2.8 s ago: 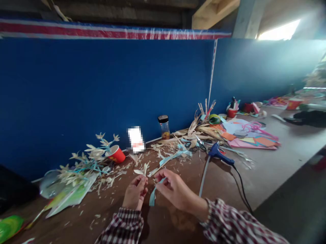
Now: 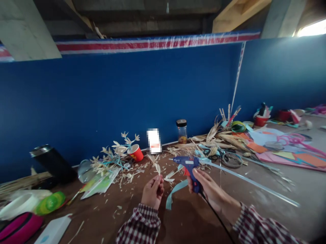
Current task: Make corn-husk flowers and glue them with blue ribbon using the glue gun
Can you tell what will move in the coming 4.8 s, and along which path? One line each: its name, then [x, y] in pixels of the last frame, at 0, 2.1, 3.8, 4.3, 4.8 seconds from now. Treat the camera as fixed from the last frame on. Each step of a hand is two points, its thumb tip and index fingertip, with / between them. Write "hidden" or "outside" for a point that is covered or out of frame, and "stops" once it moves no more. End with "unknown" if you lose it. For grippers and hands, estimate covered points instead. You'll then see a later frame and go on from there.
blue hot glue gun: [190, 166] [183, 176] [183, 176] [189, 171] [243, 156]
right hand: [194, 171]/[192, 178] [187, 181]/[184, 189] [188, 181]/[184, 190] [194, 176]/[190, 186] [253, 167]/[249, 160]

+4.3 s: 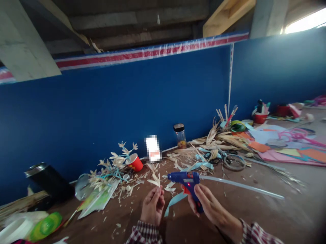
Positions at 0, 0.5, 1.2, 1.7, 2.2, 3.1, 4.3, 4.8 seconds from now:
corn-husk flower: [156, 182] [156, 181] [157, 182] [164, 184] [166, 185] [165, 186] [165, 189] [163, 186]
blue hot glue gun: [188, 180] [242, 159] [240, 163] stops
short light-blue ribbon strip: [173, 201] [173, 201] [173, 201] [173, 201] [173, 201] [173, 201] [173, 201] [162, 209]
left hand: [160, 189]/[160, 187] [160, 192]/[160, 187] [163, 189]/[162, 188] [164, 191]/[165, 192] [166, 192]/[166, 191] [167, 193]/[168, 195] [168, 199]/[169, 198] [166, 195]/[165, 197]
right hand: [194, 186]/[190, 197] [255, 170]/[249, 162] [220, 174]/[218, 166] [167, 188]/[169, 190] [168, 189]/[169, 195] [167, 190]/[169, 197] [168, 197]/[167, 197] [168, 192]/[168, 197]

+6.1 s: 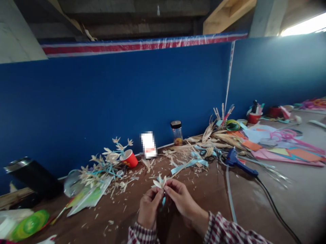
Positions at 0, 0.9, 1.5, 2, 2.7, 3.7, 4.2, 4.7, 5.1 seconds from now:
corn-husk flower: [161, 183] [154, 181] [140, 179] [141, 178] [145, 178] [150, 178] [147, 178] [144, 178] [142, 178]
short light-blue ribbon strip: [164, 201] [165, 192] [164, 178] stops
left hand: [162, 190]/[162, 194] [157, 187]/[156, 186] [146, 183]/[146, 184] [145, 184]/[144, 181] [150, 185]/[147, 182] [154, 186]/[152, 185] unknown
right hand: [165, 187]/[164, 190] [166, 183]/[167, 182] [182, 167]/[181, 165] [165, 201]/[164, 201] outside/[194, 243] unknown

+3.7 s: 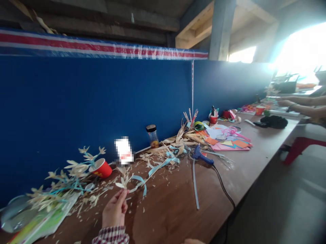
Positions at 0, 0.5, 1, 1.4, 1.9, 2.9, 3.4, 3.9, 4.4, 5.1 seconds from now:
corn-husk flower: [124, 184] [121, 184] [118, 184] [115, 184] [106, 185] [122, 185] [131, 184] stops
single corn-husk petal: [133, 190] [133, 190] [133, 190] [133, 190] [133, 190] [138, 189] [139, 185] [138, 183] hidden hidden

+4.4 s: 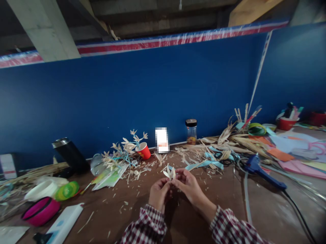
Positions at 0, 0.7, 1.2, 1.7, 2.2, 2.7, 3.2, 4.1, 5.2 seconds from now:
right hand: [174, 179]/[176, 173] [176, 177]/[176, 177] [175, 178]/[178, 178] [176, 177]/[178, 178] [175, 177]/[176, 179] [175, 180]/[175, 182] stops

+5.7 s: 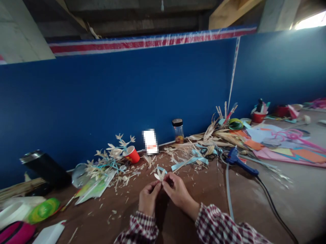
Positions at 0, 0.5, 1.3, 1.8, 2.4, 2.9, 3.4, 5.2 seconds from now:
corn-husk flower: [160, 176] [158, 176] [158, 176] [159, 177] [159, 177] [158, 176] [159, 176] [154, 173]
right hand: [164, 182]/[164, 183] [163, 183]/[164, 183] [163, 180]/[163, 182] [163, 180]/[163, 183] [163, 181]/[164, 183] [163, 181]/[162, 182] [164, 179]/[163, 182] [192, 209]/[190, 208]

